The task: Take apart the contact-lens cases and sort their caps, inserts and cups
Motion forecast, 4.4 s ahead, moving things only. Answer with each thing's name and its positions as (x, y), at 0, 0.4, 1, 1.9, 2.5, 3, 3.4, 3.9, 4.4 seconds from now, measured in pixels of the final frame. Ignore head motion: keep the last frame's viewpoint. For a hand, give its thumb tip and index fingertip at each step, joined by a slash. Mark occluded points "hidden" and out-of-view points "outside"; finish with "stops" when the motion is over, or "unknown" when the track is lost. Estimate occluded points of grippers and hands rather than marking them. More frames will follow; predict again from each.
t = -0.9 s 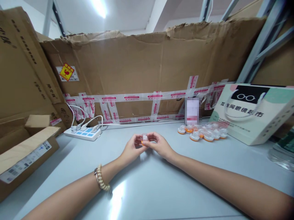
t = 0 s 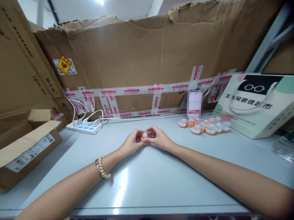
clear plastic dome cup: (145, 134) (144, 135) (144, 135) (145, 137) (142, 109) (145, 118) (146, 133) (144, 135) (145, 131)
orange round cap: (143, 139) (143, 139) (142, 140) (143, 141) (139, 117) (141, 126) (143, 138) (142, 140) (144, 143)
white lens basket insert: (145, 135) (144, 135) (144, 136) (145, 137) (142, 110) (145, 119) (146, 134) (144, 136) (145, 140)
left hand: (148, 143)/(145, 135) (148, 143)/(145, 135) (147, 143)/(145, 135) (148, 143)/(144, 136) (147, 118)/(140, 109) (151, 132)/(142, 120) (150, 142)/(148, 139) (147, 142)/(147, 138) (147, 146)/(147, 143)
right hand: (143, 140)/(146, 133) (143, 141)/(145, 135) (142, 139)/(144, 136) (144, 140)/(143, 138) (139, 114)/(144, 112) (142, 126)/(147, 122) (144, 138)/(145, 136) (143, 140)/(143, 137) (143, 139)/(142, 135)

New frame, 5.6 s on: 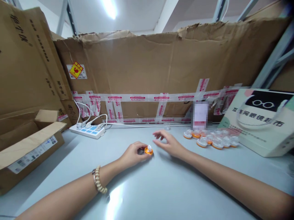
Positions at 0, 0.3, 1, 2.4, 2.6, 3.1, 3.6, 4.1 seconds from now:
white lens basket insert: (149, 148) (150, 148) (152, 147) (149, 130) (149, 132) (150, 136) (151, 140) (150, 139)
left hand: (151, 155)/(151, 150) (152, 156)/(151, 151) (153, 158)/(153, 153) (150, 134)/(151, 130) (149, 135)/(150, 134) (149, 139)/(151, 139) (148, 142)/(150, 143) (149, 141)/(149, 141)
right hand: (155, 141)/(154, 135) (148, 150)/(149, 151) (154, 148)/(149, 148) (151, 133)/(147, 129) (152, 135)/(146, 131) (149, 136)/(146, 135) (150, 138)/(145, 139) (148, 137)/(147, 138)

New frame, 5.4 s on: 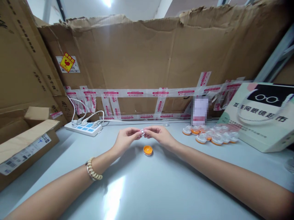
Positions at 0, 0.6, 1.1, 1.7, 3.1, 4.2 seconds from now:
white lens basket insert: (142, 132) (143, 134) (145, 135) (145, 135) (150, 134) (151, 134)
small white lens basket lid: hidden hidden hidden hidden (140, 132) (147, 131)
small white lens basket lid: hidden hidden hidden hidden (153, 129) (172, 134)
left hand: (143, 132)/(143, 133) (144, 136)/(145, 135) (142, 136)/(145, 136) (144, 137)/(146, 135) (142, 137)/(141, 132) (151, 137)/(151, 133)
right hand: (144, 131)/(142, 132) (143, 131)/(142, 134) (145, 132)/(143, 135) (144, 133)/(144, 136) (150, 126)/(152, 128) (173, 131)/(170, 131)

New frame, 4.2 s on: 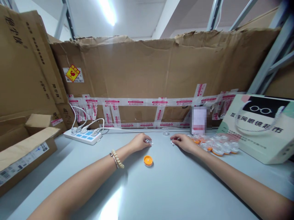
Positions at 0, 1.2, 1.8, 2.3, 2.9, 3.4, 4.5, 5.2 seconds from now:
orange round cap: (148, 161) (148, 161) (149, 163) (150, 164) (141, 145) (134, 143) stops
left hand: (151, 146)/(152, 142) (151, 168)/(148, 160) (150, 171)/(149, 164) (150, 170)/(151, 161) (141, 149)/(140, 144) (135, 144)/(133, 140) (149, 166)/(149, 165) (147, 167)/(145, 170)
right hand: (173, 141)/(171, 140) (148, 167)/(149, 160) (150, 170)/(149, 163) (150, 174)/(149, 163) (151, 171)/(149, 163) (151, 171)/(150, 164) (150, 172)/(147, 163) (150, 170)/(148, 166)

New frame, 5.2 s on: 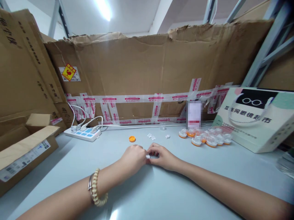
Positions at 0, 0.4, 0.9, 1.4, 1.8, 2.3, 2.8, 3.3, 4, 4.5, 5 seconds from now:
tiny white gear: hidden (125, 149) (120, 150) (115, 151) (112, 152) stops
left hand: (143, 159)/(141, 162) (125, 148)/(128, 150) (110, 152)/(111, 154) (128, 150)/(131, 149) (147, 158)/(149, 159) (147, 156)/(147, 157) (134, 141)/(135, 142) (104, 152)/(107, 152) (128, 153)/(130, 153) (145, 155)/(142, 157) (145, 156)/(142, 159)

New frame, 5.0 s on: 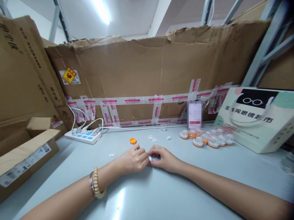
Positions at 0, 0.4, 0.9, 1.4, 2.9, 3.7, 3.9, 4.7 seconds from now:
white round base disc: (150, 158) (149, 159) (147, 160) (147, 159) (136, 143) hidden hidden (117, 143)
left hand: (147, 158)/(144, 161) (145, 154)/(142, 156) (96, 148)/(96, 151) (95, 155)/(96, 157) (135, 146)/(134, 144) (136, 143)/(134, 141) (139, 143)/(137, 138) (114, 140)/(115, 141)
right hand: (149, 164)/(147, 159) (148, 164)/(146, 159) (148, 165)/(146, 159) (148, 165)/(146, 158) (150, 167)/(147, 152) (150, 166)/(148, 154) (150, 166)/(148, 154) (150, 157)/(151, 154)

